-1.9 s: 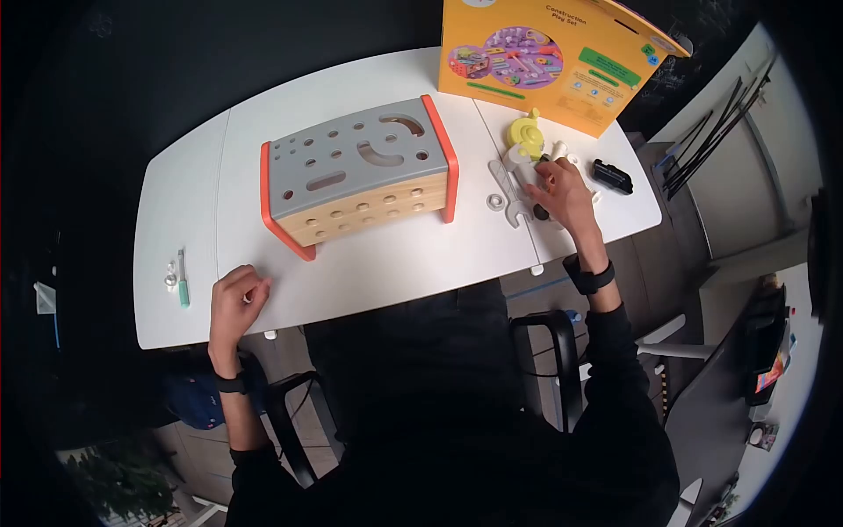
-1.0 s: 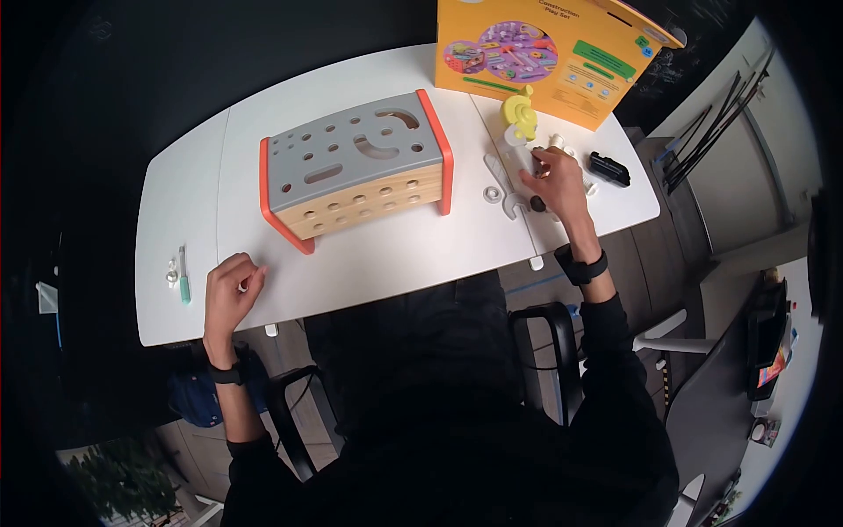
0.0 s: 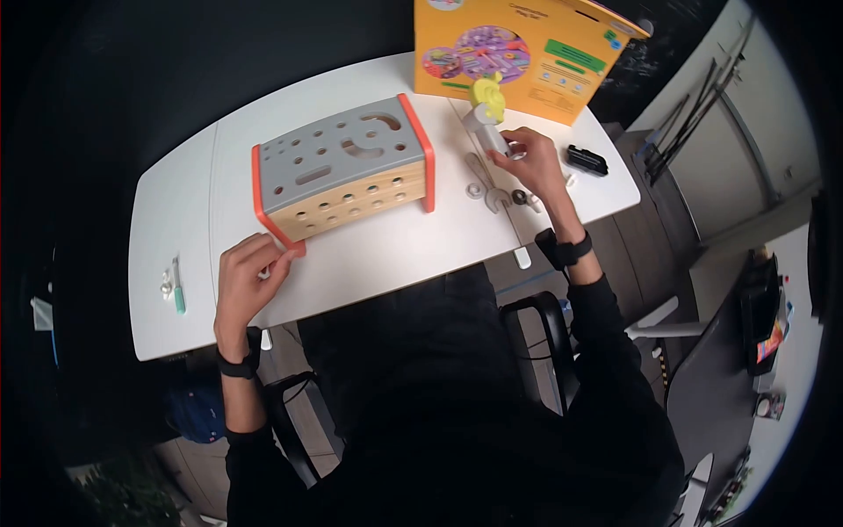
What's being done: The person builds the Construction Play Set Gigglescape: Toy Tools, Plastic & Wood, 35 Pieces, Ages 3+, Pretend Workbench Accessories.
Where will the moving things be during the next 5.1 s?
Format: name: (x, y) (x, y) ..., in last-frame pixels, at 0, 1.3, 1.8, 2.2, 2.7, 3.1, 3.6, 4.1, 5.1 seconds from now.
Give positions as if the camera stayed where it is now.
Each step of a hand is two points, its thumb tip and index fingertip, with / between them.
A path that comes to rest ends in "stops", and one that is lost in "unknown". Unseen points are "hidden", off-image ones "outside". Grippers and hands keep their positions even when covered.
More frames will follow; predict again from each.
yellow and gray toy vise: (486, 112) (498, 139) stops
white toy bolt: (533, 202) (533, 202) (533, 202) (534, 199) (495, 188) (368, 264) (304, 264) (257, 252) (228, 207)
white toy nut: (547, 147) (547, 147) (547, 147) (547, 147) (547, 147) (547, 147) (547, 147) (547, 147) (538, 118)
left hand: (290, 252)/(281, 257) (285, 247)/(272, 257) (281, 249)/(268, 260) (280, 253)/(267, 262) (297, 250)/(292, 248) (365, 279)/(364, 235) (308, 270)/(314, 249) (268, 263)/(267, 243) (235, 207)/(232, 194)
right hand: (491, 150)/(501, 132) (548, 155)/(548, 146) (576, 166)/(571, 159) (539, 199)/(543, 181) (505, 196)/(502, 175) (380, 269)/(370, 245) (478, 203)/(468, 198) (532, 194)/(529, 186) (538, 118)/(535, 114)

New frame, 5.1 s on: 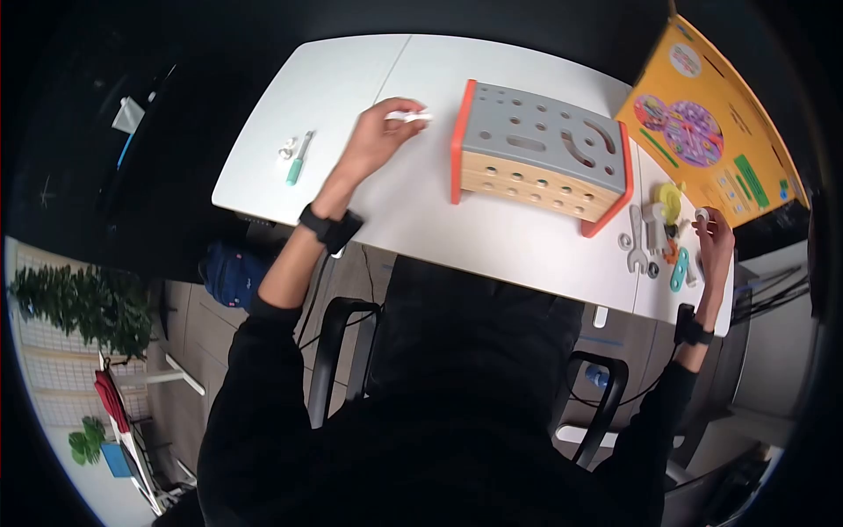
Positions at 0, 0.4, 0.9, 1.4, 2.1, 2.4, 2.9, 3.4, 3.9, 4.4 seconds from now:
wooden toy workbench: (543, 154) (545, 152) (550, 153) (558, 144) (554, 143) (550, 154) (555, 152) (558, 159) stops
white toy bolt: (408, 116) (450, 105) (471, 106) hidden hidden hidden hidden (463, 134) stops
white toy nut: (702, 215) hidden hidden hidden hidden hidden hidden (489, 146) stops
left hand: (420, 120)/(422, 107) (461, 107)/(465, 97) (467, 179)/(471, 103) (478, 154)/(486, 99) (493, 84)/(484, 92) (490, 85)/(491, 103) (492, 89)/(492, 109) stops
right hand: (702, 214)/(701, 209) (640, 209)/(629, 176) (603, 218)/(613, 190) (617, 196)/(624, 172) (632, 138)/(631, 155) (625, 132)/(626, 153) (520, 156)/(519, 155) (503, 134)/(498, 134) (496, 136)/(496, 128) (504, 157)/(510, 146)

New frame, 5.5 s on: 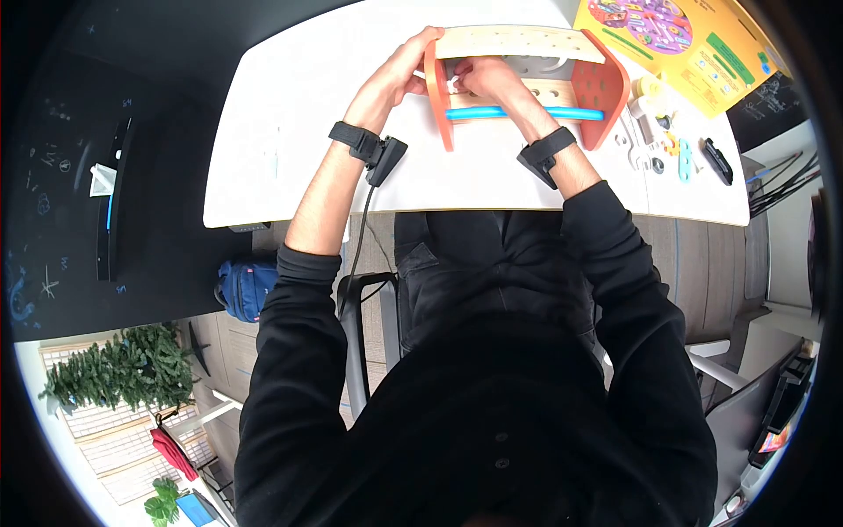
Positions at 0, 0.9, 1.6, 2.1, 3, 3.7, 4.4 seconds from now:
left hand: (440, 25)/(450, 43) (422, 63)/(440, 66) (428, 66)/(436, 73) (427, 70)/(435, 76) (424, 35)/(432, 45) (438, 59)/(435, 56) (451, 111)/(448, 53)
right hand: (455, 79)/(456, 68) (456, 75)/(455, 78) (460, 75)/(457, 66) (455, 81)/(451, 75) (448, 92)/(441, 78) (603, 50)/(599, 40) (628, 132)/(614, 98)

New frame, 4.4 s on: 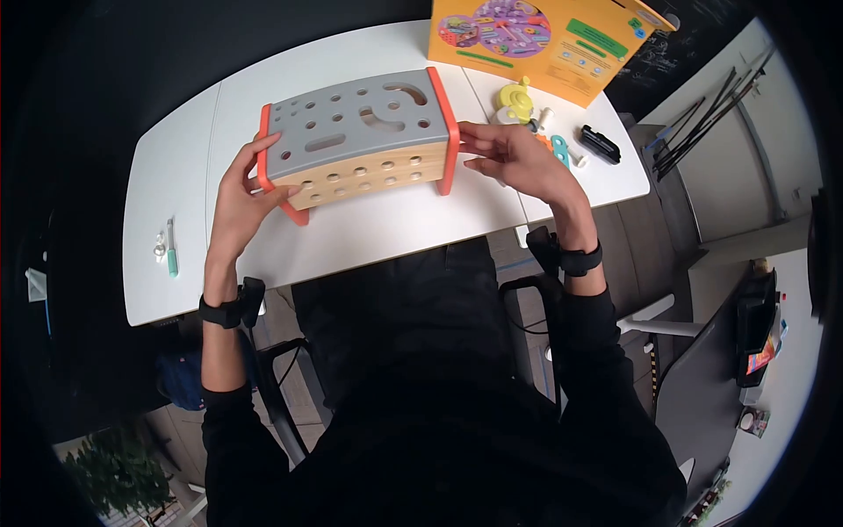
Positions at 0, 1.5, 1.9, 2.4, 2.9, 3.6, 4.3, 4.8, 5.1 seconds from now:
teal three-hole strip: (560, 150) (563, 148) (457, 107) (374, 107) (562, 149) (566, 163) stops
white toy bolt: (544, 117) (544, 117) (544, 117) (544, 117) (544, 117) (544, 117) (553, 113) (552, 140) (552, 139)
white toy bolt: (577, 158) (577, 158) (577, 158) (577, 158) (585, 151) (592, 144) hidden hidden hidden
left hand: (296, 188)/(284, 132) (257, 144)/(272, 128) (263, 160)/(276, 132) (263, 176)/(278, 146) (270, 181)/(286, 153) (278, 158)/(292, 140) stops
right hand: (475, 156)/(456, 126) (566, 165)/(578, 164) (490, 133)/(509, 130) (411, 128)/(431, 121) (569, 159)/(584, 162) (584, 145)/(585, 134) (548, 117)/(553, 104) (536, 150)/(547, 135) (537, 151)/(551, 134)

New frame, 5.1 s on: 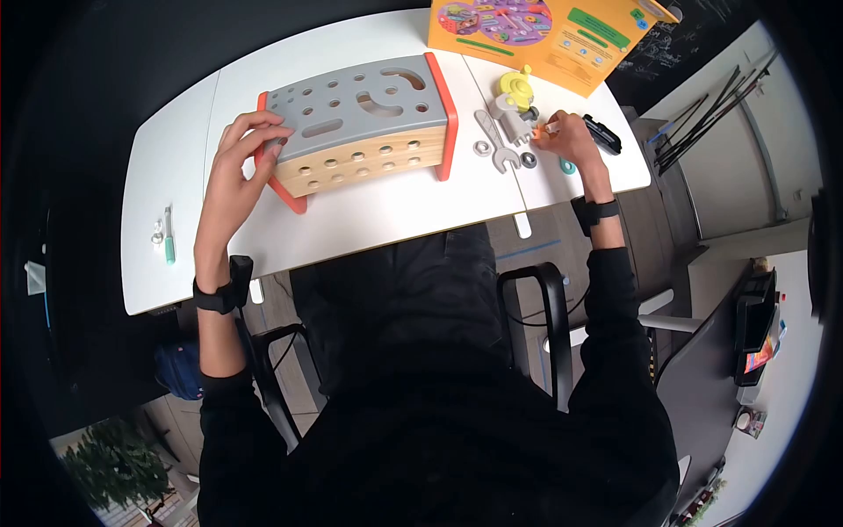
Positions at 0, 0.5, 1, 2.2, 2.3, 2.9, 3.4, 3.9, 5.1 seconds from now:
white toy bolt: (552, 128) (475, 126) (357, 190) (334, 185) (331, 182) (329, 169) (331, 170) (331, 170) (324, 173)
orange toy gear: (540, 136) (442, 131) (334, 188) (322, 171) (320, 168) (321, 160) (330, 156) stops
left hand: (272, 146)/(289, 130) (360, 185)/(358, 119) (330, 183)/(345, 171) (285, 158)/(291, 142) (283, 130)/(285, 106) (318, 164)/(317, 121) (328, 186)/(324, 122) (327, 187)/(325, 124) (312, 170)/(326, 151)
right hand: (537, 139)/(551, 122) (448, 149)/(454, 101) (366, 189)/(336, 156) (334, 201)/(336, 183) (332, 196)/(337, 175) (335, 199)/(314, 174) (486, 369)/(652, 437) (511, 352)/(646, 432) (542, 122)/(540, 109)

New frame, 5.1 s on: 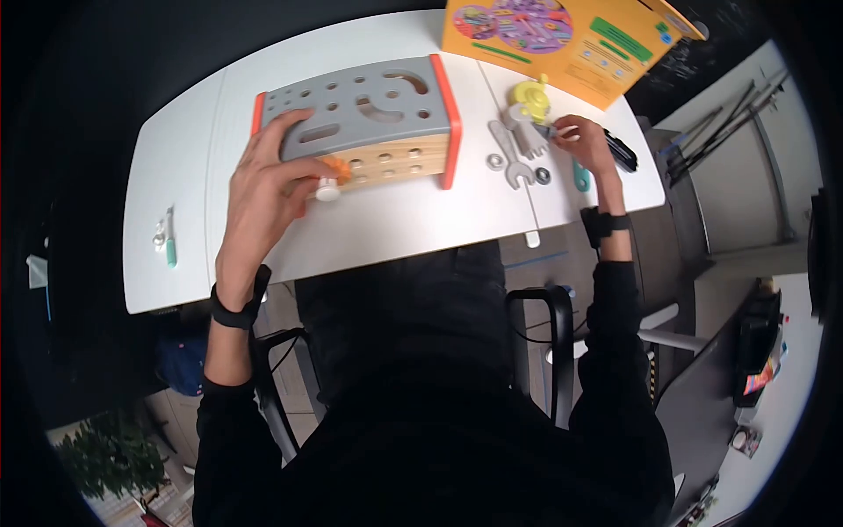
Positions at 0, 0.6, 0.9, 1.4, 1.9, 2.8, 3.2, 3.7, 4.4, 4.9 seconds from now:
wooden toy workbench: (358, 126) (358, 126) (358, 126) (358, 126) (358, 126) (353, 124) (331, 126) (286, 148) stops
white toy nut: hidden hidden hidden hidden hidden hidden (282, 129) (277, 135) (267, 145) (267, 145)
white toy bolt: (327, 188) (328, 186) (331, 185) (330, 183) (330, 183) (325, 151) (303, 66) (293, 73) stops
orange toy gear: (335, 170) (335, 167) (337, 167) (332, 168) (332, 168) (328, 141) (307, 78) (297, 85) stops
gray toy bolt: (545, 130) (567, 123) (542, 127) (437, 223) (232, 214) hidden hidden hidden (379, 123) (389, 129)
dark gray toy nut: (543, 175) (543, 175) (543, 175) (543, 175) (543, 175) (507, 136) (437, 119) (400, 127) (379, 156) (380, 144)
left hand: (314, 184)/(329, 165) (312, 177)/(340, 163) (313, 178)/(344, 160) (439, 231)/(486, 187) (249, 223)/(242, 215) (294, 204)/(284, 201) (249, 141)/(243, 154) (309, 156)/(292, 100) (361, 110)/(380, 112) (338, 107)/(384, 106)
right hand: (557, 135)/(556, 122) (579, 131)/(582, 123) (561, 142)/(567, 127) (464, 235)/(464, 210) (554, 181)/(553, 168) (512, 144)/(513, 121) (440, 137)/(438, 106) (402, 142)/(401, 109) (376, 170)/(370, 135) (372, 161)/(367, 125)

